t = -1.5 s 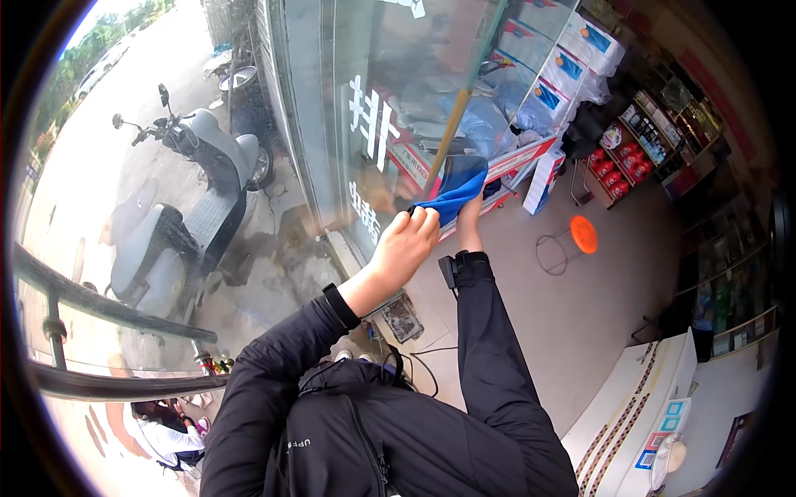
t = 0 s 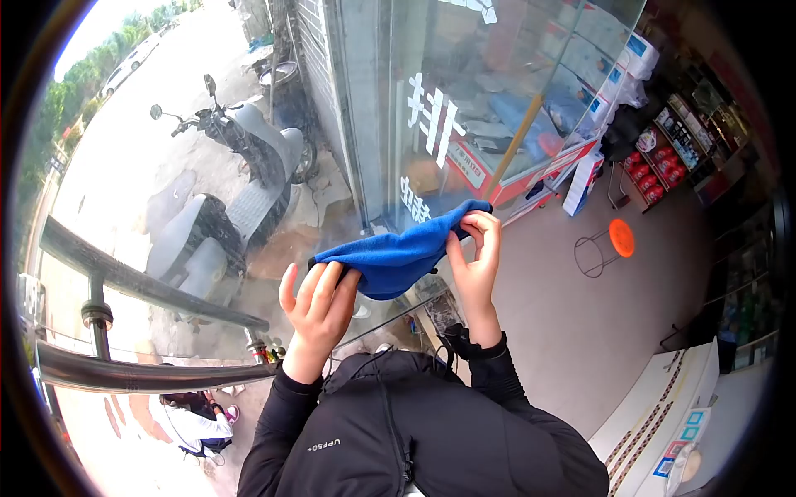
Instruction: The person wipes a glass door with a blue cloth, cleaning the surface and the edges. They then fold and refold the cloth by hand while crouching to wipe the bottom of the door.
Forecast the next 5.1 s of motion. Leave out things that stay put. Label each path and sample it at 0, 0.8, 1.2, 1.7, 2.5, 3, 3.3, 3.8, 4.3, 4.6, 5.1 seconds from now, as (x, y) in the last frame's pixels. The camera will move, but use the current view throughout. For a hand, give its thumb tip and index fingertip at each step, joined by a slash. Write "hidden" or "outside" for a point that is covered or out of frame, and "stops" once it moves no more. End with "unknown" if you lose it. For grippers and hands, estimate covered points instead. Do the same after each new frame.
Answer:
blue cloth with black trim: (396, 255) (319, 247) (355, 232) (428, 238) (348, 244) (347, 246) (349, 241) (347, 250) (351, 245) (348, 243) (411, 201)
left hand: (346, 274)/(353, 265) (224, 297)/(214, 285) (293, 261)/(285, 237) (394, 253)/(401, 235) (269, 280)/(279, 283) (297, 275)/(269, 264) (297, 269)/(294, 243) (294, 289)/(294, 277) (282, 263)/(291, 259) (302, 278)/(295, 254) (396, 228)/(400, 201)
right hand: (451, 230)/(466, 218) (350, 270)/(365, 208) (393, 248)/(411, 206) (445, 248)/(455, 225) (432, 219)/(446, 198) (412, 232)/(424, 201) (413, 231)/(426, 199) (417, 231)/(431, 201) (411, 225)/(435, 203) (410, 225)/(436, 204) (456, 216)/(489, 207)

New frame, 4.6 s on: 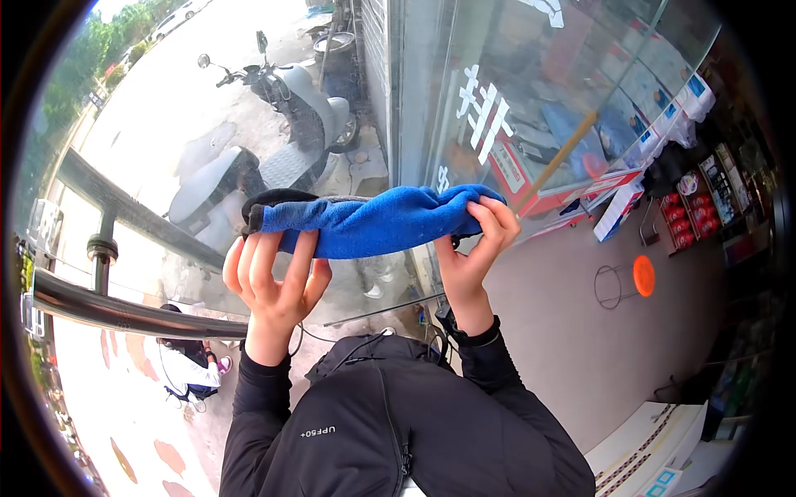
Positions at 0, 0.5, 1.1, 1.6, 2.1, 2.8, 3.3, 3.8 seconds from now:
blue cloth with black trim: (371, 222) (445, 192) (258, 240) (400, 119) (549, 176) (516, 231) (502, 237) (530, 225)
left hand: (316, 249)/(313, 223) (424, 217)/(432, 190) (207, 254)/(181, 262) (290, 218)/(244, 192) (485, 217)/(510, 184) (472, 254)/(484, 241) (456, 253)/(469, 240) (499, 241)/(519, 227)
right hand: (438, 217)/(470, 200) (488, 217)/(523, 215) (305, 232)/(289, 198) (487, 98)/(511, 67) (594, 174)/(620, 162) (517, 233)/(553, 215) (497, 227)/(536, 220) (535, 223)/(559, 210)

